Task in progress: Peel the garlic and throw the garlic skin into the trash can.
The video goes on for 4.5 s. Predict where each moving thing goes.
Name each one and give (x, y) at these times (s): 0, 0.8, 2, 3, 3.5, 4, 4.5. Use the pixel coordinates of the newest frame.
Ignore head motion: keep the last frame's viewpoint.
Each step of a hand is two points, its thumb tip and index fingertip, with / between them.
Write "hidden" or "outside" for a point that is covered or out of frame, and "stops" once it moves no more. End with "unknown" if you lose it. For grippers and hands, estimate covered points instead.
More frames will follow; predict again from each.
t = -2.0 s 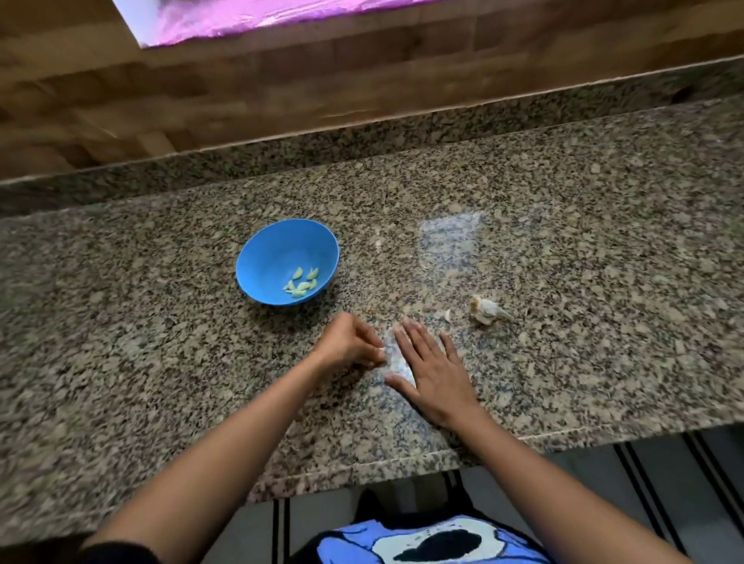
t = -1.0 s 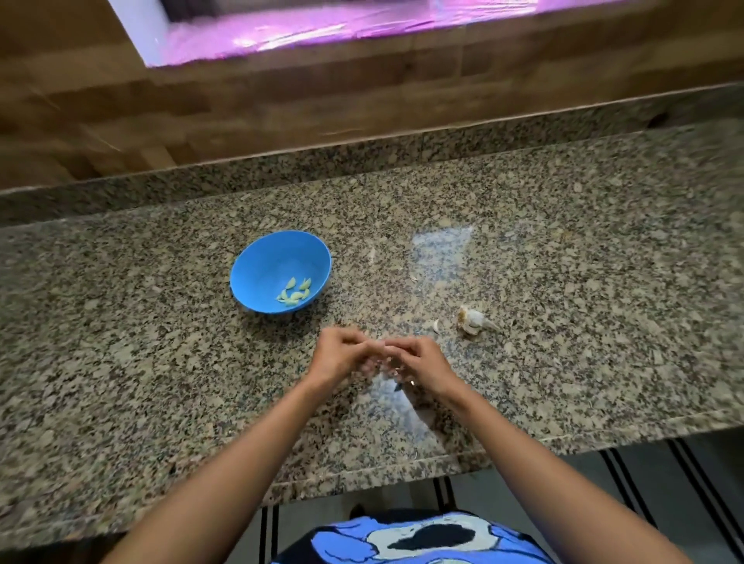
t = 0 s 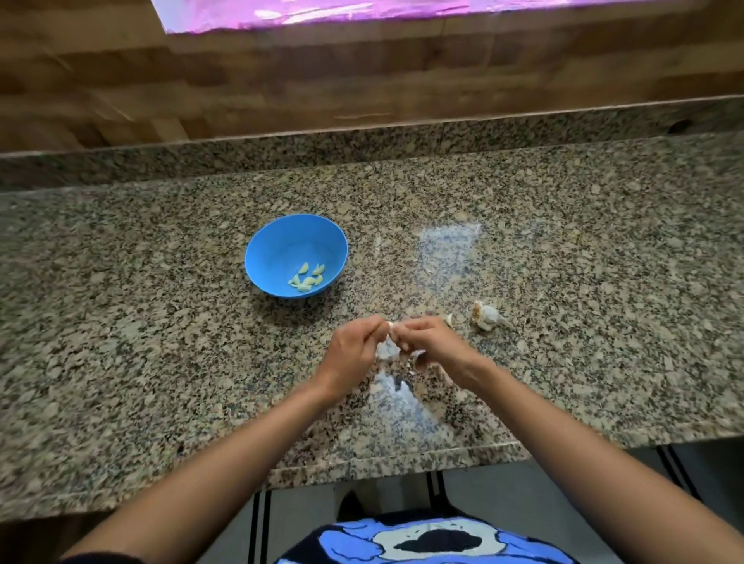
garlic clove: (391, 327) (389, 329) (375, 330) (389, 334) (387, 329) (391, 337) (377, 339)
left hand: (382, 323)/(386, 341) (387, 330)/(394, 347) (373, 326)/(377, 318) (386, 325)/(387, 327) (383, 323)/(385, 322) (380, 338)/(381, 334) (373, 348)/(372, 332)
right hand: (393, 327)/(393, 348) (392, 334)/(386, 339) (407, 336)/(404, 349) (390, 346)/(384, 350) (389, 340)/(384, 342) (398, 338)/(391, 349) (404, 344)/(410, 359)

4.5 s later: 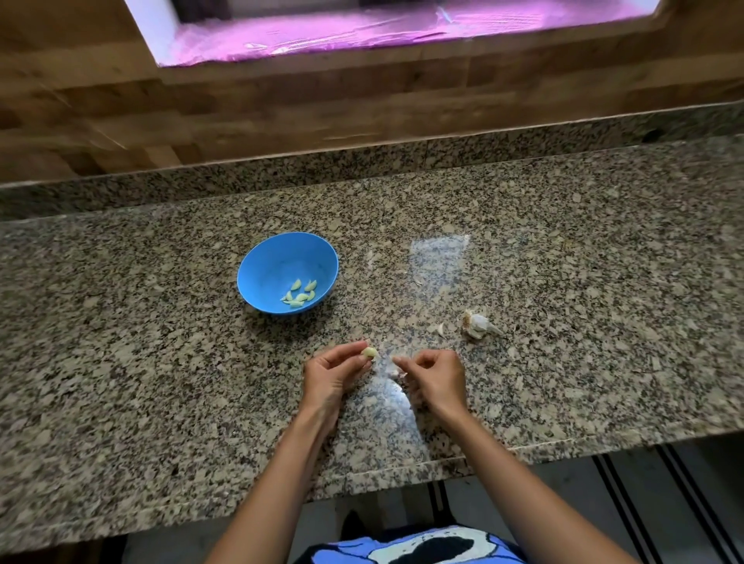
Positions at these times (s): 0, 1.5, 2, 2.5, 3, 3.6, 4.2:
garlic clove: (370, 352) (319, 356) stops
papery garlic skin pieces: (396, 362) hidden (454, 348) (465, 358) (474, 381) (411, 440) outside
left hand: (367, 361)/(365, 346) (420, 354)/(423, 337) (390, 259)/(379, 243) (404, 373)/(406, 357) (417, 397)/(394, 355) (325, 455)/(332, 446) outside
right hand: (397, 356)/(403, 371) (418, 331)/(392, 328) (447, 330)/(447, 333) (456, 340)/(457, 346) (466, 360)/(467, 366) (408, 415)/(403, 427) outside

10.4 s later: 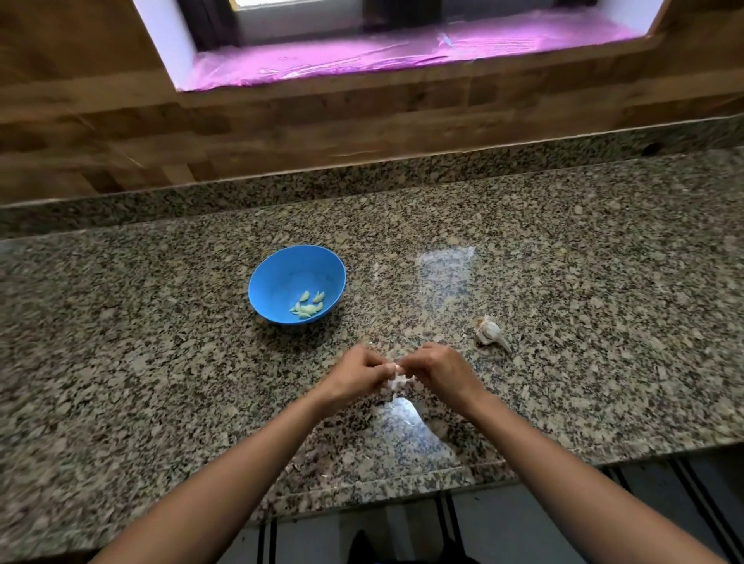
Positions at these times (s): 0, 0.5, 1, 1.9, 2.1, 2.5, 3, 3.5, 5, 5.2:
garlic clove: (398, 369) (388, 364) (387, 358) (387, 358) (392, 360) (394, 364) (374, 365) (354, 366) stops
papery garlic skin pieces: hidden hidden hidden (375, 352) (377, 361) (406, 369) (442, 378) (427, 398) outside outside
left hand: (394, 366)/(392, 382) (380, 363)/(385, 375) (378, 360)/(379, 360) (371, 355)/(374, 357) (373, 361)/(374, 357) (395, 366)/(393, 352) (390, 347)/(390, 332) (372, 435)/(384, 432) unknown
right hand: (400, 359)/(398, 369) (385, 365)/(390, 379) (391, 357)/(391, 373) (394, 360)/(390, 372) (393, 363)/(389, 370) (395, 365)/(392, 381) (441, 373)/(439, 377) (425, 387)/(426, 396) outside outside

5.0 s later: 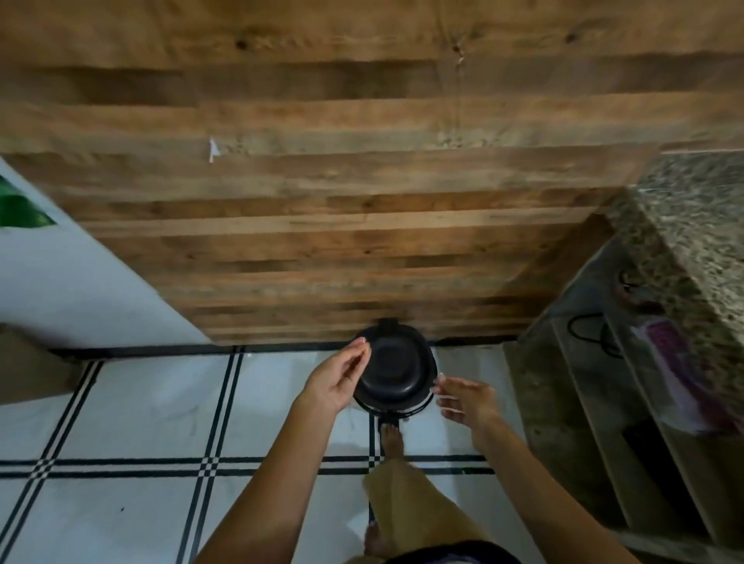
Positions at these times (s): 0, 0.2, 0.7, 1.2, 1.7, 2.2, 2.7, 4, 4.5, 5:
papery garlic skin pieces: (439, 379) (418, 375) hidden hidden hidden hidden hidden hidden hidden hidden
left hand: (364, 349)/(370, 342) (363, 364)/(365, 357) (373, 366)/(372, 358) (455, 355)/(458, 345) outside outside outside outside outside outside
right hand: (439, 376)/(435, 384) (415, 374)/(411, 381) (389, 354)/(396, 362) (480, 362)/(470, 358) outside unknown

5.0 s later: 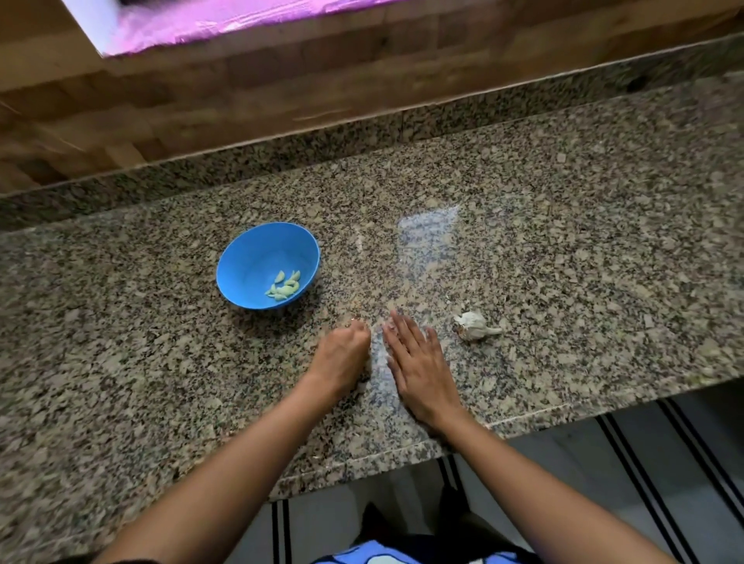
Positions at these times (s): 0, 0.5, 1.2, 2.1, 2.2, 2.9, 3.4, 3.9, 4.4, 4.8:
garlic clove: (367, 343) (373, 337) (389, 342) (376, 333) (372, 338) (375, 345) (377, 346) (387, 346) (374, 347) (344, 345)
left hand: (361, 335)/(366, 337) (372, 338)/(371, 332) (388, 341)/(390, 330) (369, 334)/(374, 339) (366, 339)/(372, 343) (362, 339)/(365, 352) (361, 337)/(366, 354) (361, 352)/(365, 341) (370, 351)/(366, 336) (344, 347)/(334, 328)
right hand: (389, 353)/(388, 317) (367, 345)/(365, 342) (383, 346)/(380, 348) (391, 337)/(384, 341) (392, 340)/(394, 343) (380, 343)/(376, 344) (377, 343)/(377, 356) (388, 349)/(384, 356) (388, 347)/(381, 351) (402, 344)/(398, 343)

